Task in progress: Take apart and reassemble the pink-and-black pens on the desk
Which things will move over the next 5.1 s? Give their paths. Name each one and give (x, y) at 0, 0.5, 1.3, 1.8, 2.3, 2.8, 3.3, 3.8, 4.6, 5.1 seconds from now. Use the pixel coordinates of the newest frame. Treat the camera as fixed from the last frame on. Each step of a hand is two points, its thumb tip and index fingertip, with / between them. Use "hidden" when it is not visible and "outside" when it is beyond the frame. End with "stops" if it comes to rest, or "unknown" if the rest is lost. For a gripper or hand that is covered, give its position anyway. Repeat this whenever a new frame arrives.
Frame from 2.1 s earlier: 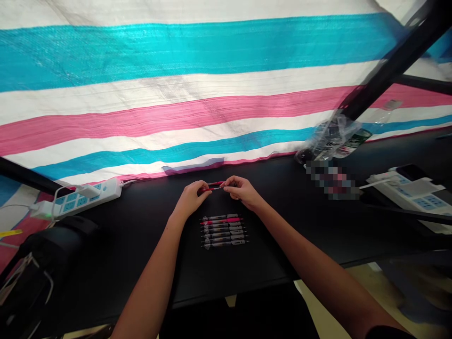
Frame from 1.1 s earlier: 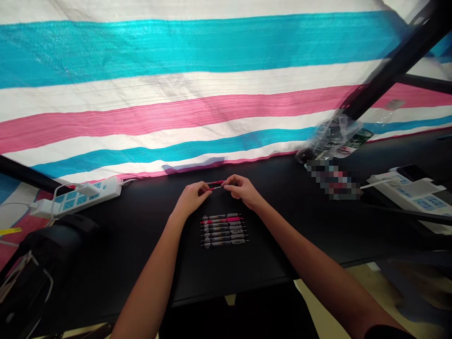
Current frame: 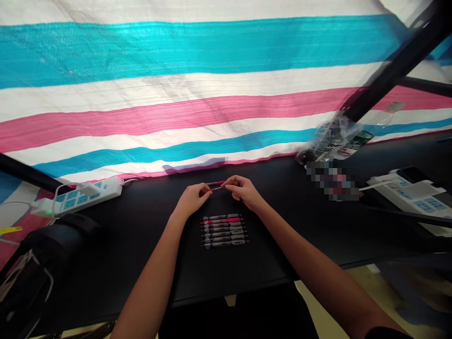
left hand: (211, 192)/(210, 194) (212, 194)/(210, 194) (211, 190)/(210, 192) (210, 190)/(207, 190) (210, 189)/(208, 191) (212, 191)/(210, 192) (210, 193)/(211, 192) (212, 194)/(209, 194) (208, 189)/(209, 184) (200, 177)/(199, 174)
right hand: (225, 185)/(227, 185) (224, 185)/(226, 186) (231, 181)/(230, 175) (228, 180)/(228, 178) (230, 180)/(227, 175) (228, 181)/(224, 178) (222, 189)/(222, 187) (222, 192)/(218, 194) (225, 189)/(223, 192) (224, 188)/(225, 185)

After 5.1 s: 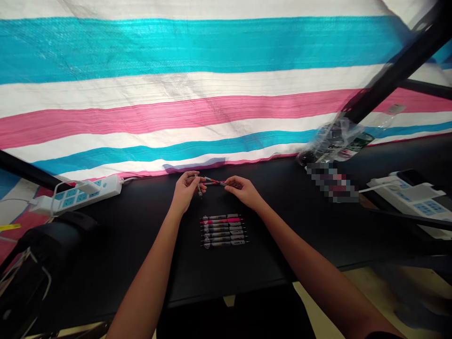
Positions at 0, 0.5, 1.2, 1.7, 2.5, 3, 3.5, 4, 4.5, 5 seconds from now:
black and clear pen with grey grip: (211, 182) (210, 182) (213, 181) (211, 181) (215, 188) (215, 189) (215, 191) (215, 190) (214, 185) (202, 188)
left hand: (201, 177)/(199, 174) (202, 177)/(198, 175) (203, 180)/(206, 174) (204, 181)/(206, 177) (211, 192)/(216, 189) (211, 191)/(215, 189) (212, 193)/(215, 190) (212, 192)/(215, 190) (207, 181)/(203, 173) (186, 178)/(191, 186)
right hand: (224, 188)/(225, 186) (226, 184)/(226, 189) (226, 186)/(228, 184) (226, 185)/(226, 186) (225, 187)/(225, 186) (226, 189)/(226, 187) (227, 186)/(229, 192) (225, 188)/(228, 192) (228, 182)/(230, 190) (217, 196)/(221, 195)

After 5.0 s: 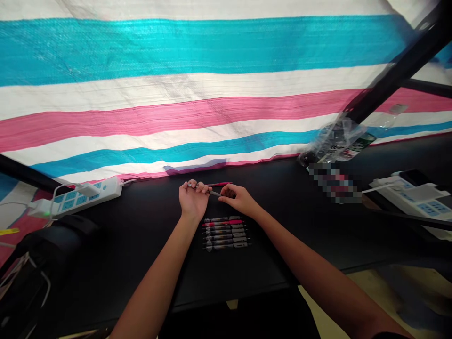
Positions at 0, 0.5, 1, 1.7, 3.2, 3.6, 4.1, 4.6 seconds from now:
black and clear pen with grey grip: (203, 189) (199, 191) (201, 191) (199, 191) (199, 192) (198, 191) (199, 191) (211, 183)
left hand: (187, 179)/(192, 188) (179, 183)/(184, 190) (182, 184)/(186, 185) (179, 186)/(185, 184) (178, 185)/(182, 187) (177, 184)/(182, 187) (177, 185)/(183, 187) (202, 176)/(203, 181)
right hand: (218, 198)/(222, 196) (220, 201)/(221, 197) (221, 201)/(221, 198) (221, 201)/(221, 198) (221, 201)/(221, 198) (221, 201)/(221, 198) (220, 201)/(221, 198) (227, 186)/(226, 184)

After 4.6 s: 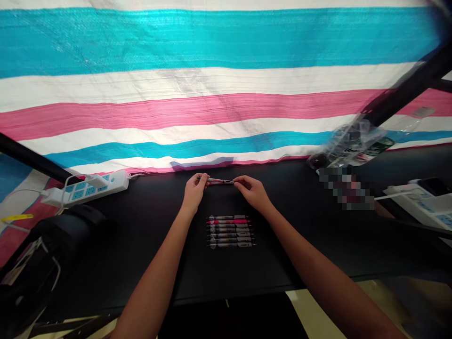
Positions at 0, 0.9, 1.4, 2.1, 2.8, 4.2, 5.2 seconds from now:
black and clear pen with grey grip: (227, 218) (227, 218) (227, 218) (228, 217) (223, 191) stops
left hand: (209, 173)/(209, 178) (207, 189)/(207, 187) (205, 188)/(206, 188) (230, 216)/(225, 213) (220, 193)/(221, 194) (214, 196)/(215, 194) (219, 193)/(224, 189)
right hand: (234, 184)/(232, 183) (236, 185)/(234, 185) (236, 185)/(235, 186) (240, 182)/(238, 185) (231, 189)/(233, 199) (229, 193)/(231, 187) (231, 192)/(232, 188)

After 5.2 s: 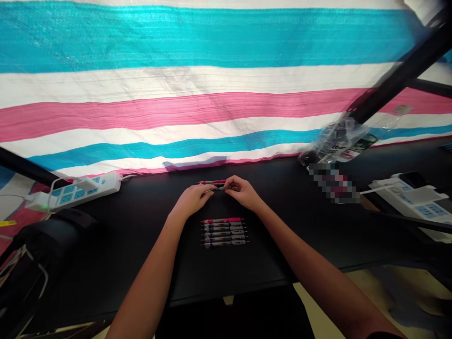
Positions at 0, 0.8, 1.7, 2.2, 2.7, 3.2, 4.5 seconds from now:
left hand: (212, 193)/(217, 188) (211, 190)/(208, 192) (211, 189)/(210, 191) (209, 190)/(209, 190) (210, 191)/(209, 191) (210, 189)/(209, 192) (211, 192)/(210, 194)
right hand: (224, 191)/(225, 187) (237, 173)/(237, 178) (226, 184)/(224, 184) (224, 188)/(226, 186) (224, 188)/(224, 186) (224, 188)/(224, 186) (225, 184)/(226, 186)

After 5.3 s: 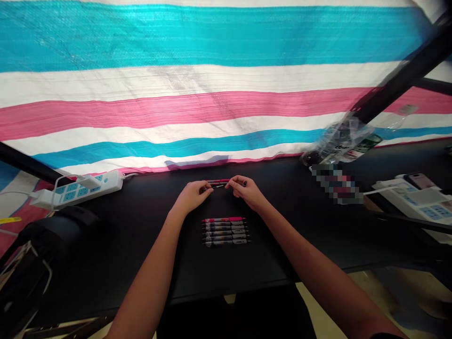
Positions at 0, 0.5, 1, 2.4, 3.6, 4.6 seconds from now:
right hand: (229, 181)/(229, 186) (225, 187)/(229, 186) (225, 187)/(228, 186) (229, 185)/(229, 182) (225, 189)/(224, 188) (224, 190)/(221, 188)

